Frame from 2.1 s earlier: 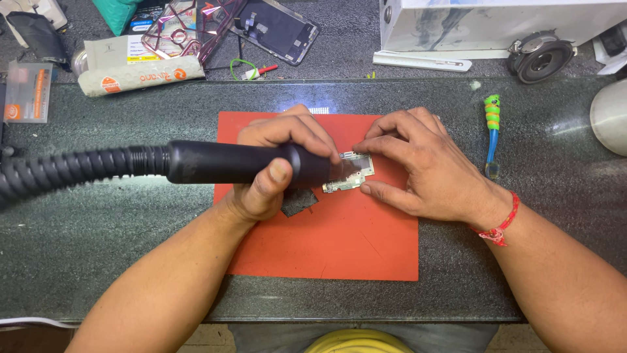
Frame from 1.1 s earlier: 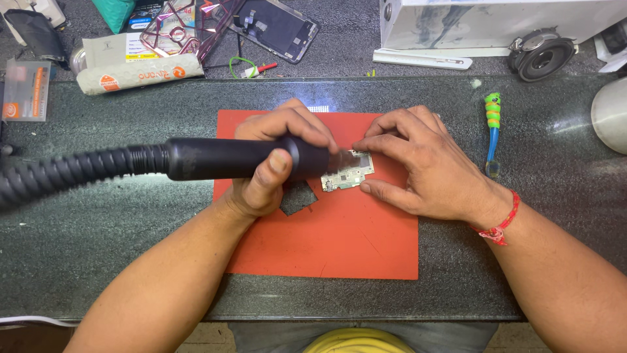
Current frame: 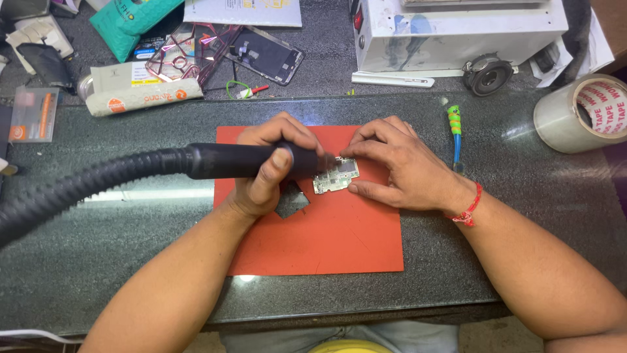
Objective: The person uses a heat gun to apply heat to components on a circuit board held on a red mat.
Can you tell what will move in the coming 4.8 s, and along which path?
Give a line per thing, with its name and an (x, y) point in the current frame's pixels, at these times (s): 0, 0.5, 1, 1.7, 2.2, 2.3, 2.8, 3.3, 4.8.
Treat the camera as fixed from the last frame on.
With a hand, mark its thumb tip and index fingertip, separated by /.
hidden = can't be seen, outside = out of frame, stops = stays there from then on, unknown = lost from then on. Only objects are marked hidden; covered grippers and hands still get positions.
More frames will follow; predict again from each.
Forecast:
black heat gun with hose: (253, 162) (248, 170) (242, 158) (247, 165) (251, 160) (252, 159) (252, 161) (245, 158) (243, 152)
left hand: (284, 158)/(311, 149) (277, 166)/(305, 158) (270, 153)/(305, 152) (278, 162)/(308, 156) (285, 158)/(312, 152) (281, 158)/(310, 153) (281, 157)/(310, 157) (276, 156)/(307, 154) (275, 149)/(306, 149)

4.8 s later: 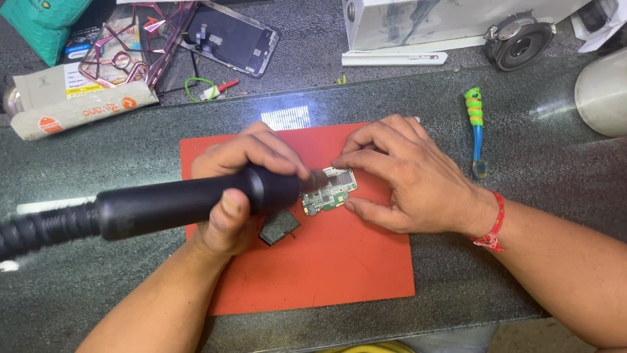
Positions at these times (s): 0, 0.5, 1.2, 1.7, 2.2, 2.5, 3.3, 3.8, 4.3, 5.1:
black heat gun with hose: (200, 201) (201, 202) (199, 207) (201, 203) (196, 204) (191, 201) (187, 206) (202, 205) (208, 204) (209, 210)
left hand: (237, 202)/(289, 173) (241, 203)/(292, 173) (236, 211)/(288, 179) (236, 201)/(286, 175) (232, 206)/(288, 174) (219, 201)/(280, 178) (217, 204)/(275, 174) (243, 204)/(284, 167) (254, 206)/(293, 168) (259, 214)/(297, 175)

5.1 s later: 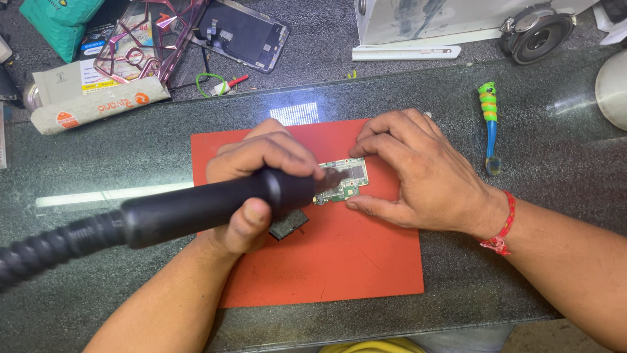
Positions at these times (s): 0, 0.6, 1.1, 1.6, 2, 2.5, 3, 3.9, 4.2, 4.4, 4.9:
black heat gun with hose: (220, 204) (224, 203) (224, 204) (227, 204) (229, 205) (232, 205) (233, 206) (242, 203) (244, 211) (241, 204) (243, 209)
left hand: (270, 209)/(307, 171) (266, 211)/(306, 176) (262, 215)/(311, 181) (267, 216)/(314, 184) (269, 221)/(315, 191) (272, 222)/(318, 193) (274, 223)/(319, 193) (288, 214)/(320, 172) (296, 227)/(327, 179) (290, 213)/(321, 173) (292, 219)/(323, 173)
right hand: (355, 206)/(360, 155) (356, 207)/(356, 158) (359, 205)/(355, 160) (367, 200)/(355, 159) stops

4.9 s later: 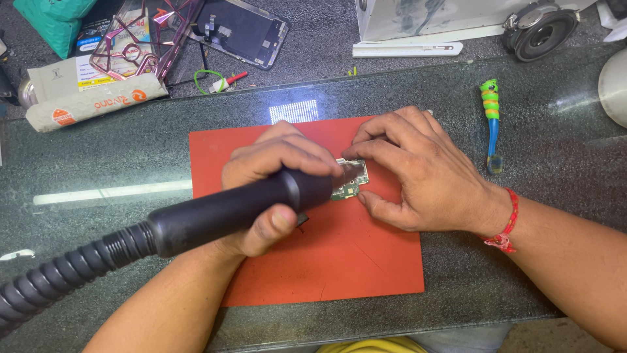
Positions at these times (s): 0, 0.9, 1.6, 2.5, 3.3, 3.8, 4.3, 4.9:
black heat gun with hose: (242, 208) (230, 204) (232, 207) (246, 211) (238, 219) (244, 219) (246, 217) (238, 222)
left hand: (293, 218)/(323, 171) (278, 214)/(314, 175) (279, 211)/(312, 173) (295, 229)/(328, 180) (293, 229)/(318, 181) (296, 236)/(325, 183) (303, 231)/(324, 175) (296, 232)/(317, 183)

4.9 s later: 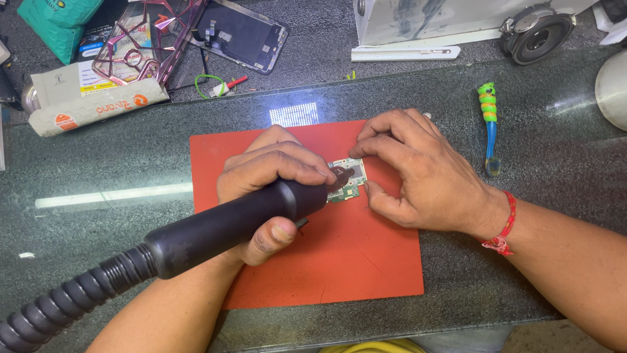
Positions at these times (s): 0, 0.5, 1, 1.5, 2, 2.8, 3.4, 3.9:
left hand: (296, 231)/(317, 183) (303, 236)/(327, 180) (297, 238)/(325, 181) (302, 229)/(323, 177) (302, 230)/(323, 178) (307, 237)/(326, 176) (290, 238)/(322, 183) (296, 237)/(322, 183)

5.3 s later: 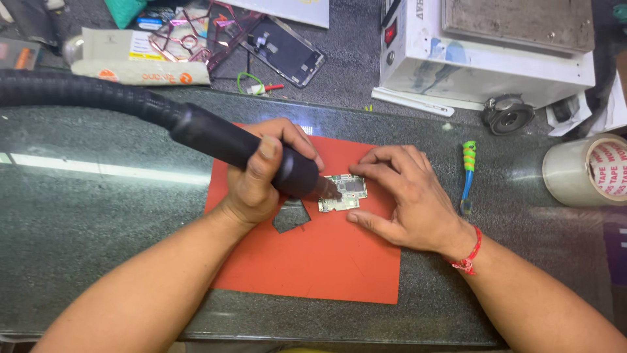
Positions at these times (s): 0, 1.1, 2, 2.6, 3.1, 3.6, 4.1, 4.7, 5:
black heat gun with hose: (245, 151) (253, 178) (248, 185) (256, 186) (259, 186) (259, 181) (256, 185) (256, 181) (259, 186)
left hand: (272, 144)/(306, 161) (282, 176)/(312, 169) (283, 192)/(310, 175) (292, 190)/(315, 181) (300, 194)/(316, 179) (301, 184)/(314, 170) (298, 189)/(316, 173) (298, 184)/(311, 171) (299, 192)/(315, 178)

